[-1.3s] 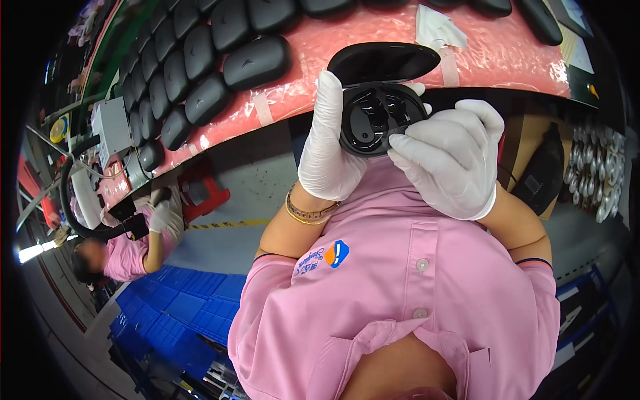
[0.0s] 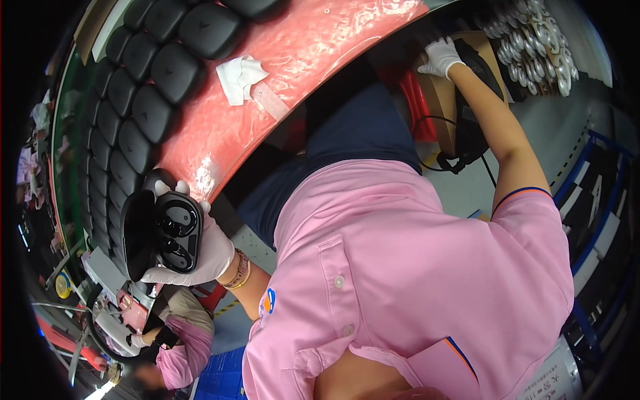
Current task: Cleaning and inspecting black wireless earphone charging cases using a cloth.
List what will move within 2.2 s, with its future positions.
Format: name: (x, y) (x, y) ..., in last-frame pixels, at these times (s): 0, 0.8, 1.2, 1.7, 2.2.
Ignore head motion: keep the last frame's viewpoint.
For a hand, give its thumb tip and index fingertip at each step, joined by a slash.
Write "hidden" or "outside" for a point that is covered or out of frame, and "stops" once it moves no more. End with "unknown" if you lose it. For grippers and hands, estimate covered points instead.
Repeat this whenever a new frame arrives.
open black earphone charging case: (168, 233) (195, 228) (192, 219) (199, 222) (203, 209)
black waist bag: (476, 105) (476, 105) (486, 118) (485, 116) (470, 99)
left hand: (141, 282)/(137, 203) (150, 273)/(170, 178) (146, 264)/(172, 169) (151, 271)/(175, 167) (148, 255)/(198, 152)
right hand: (423, 73)/(420, 39) (473, 86)/(494, 66) (517, 127)/(518, 129) (495, 131)/(503, 123) (479, 115)/(488, 101)

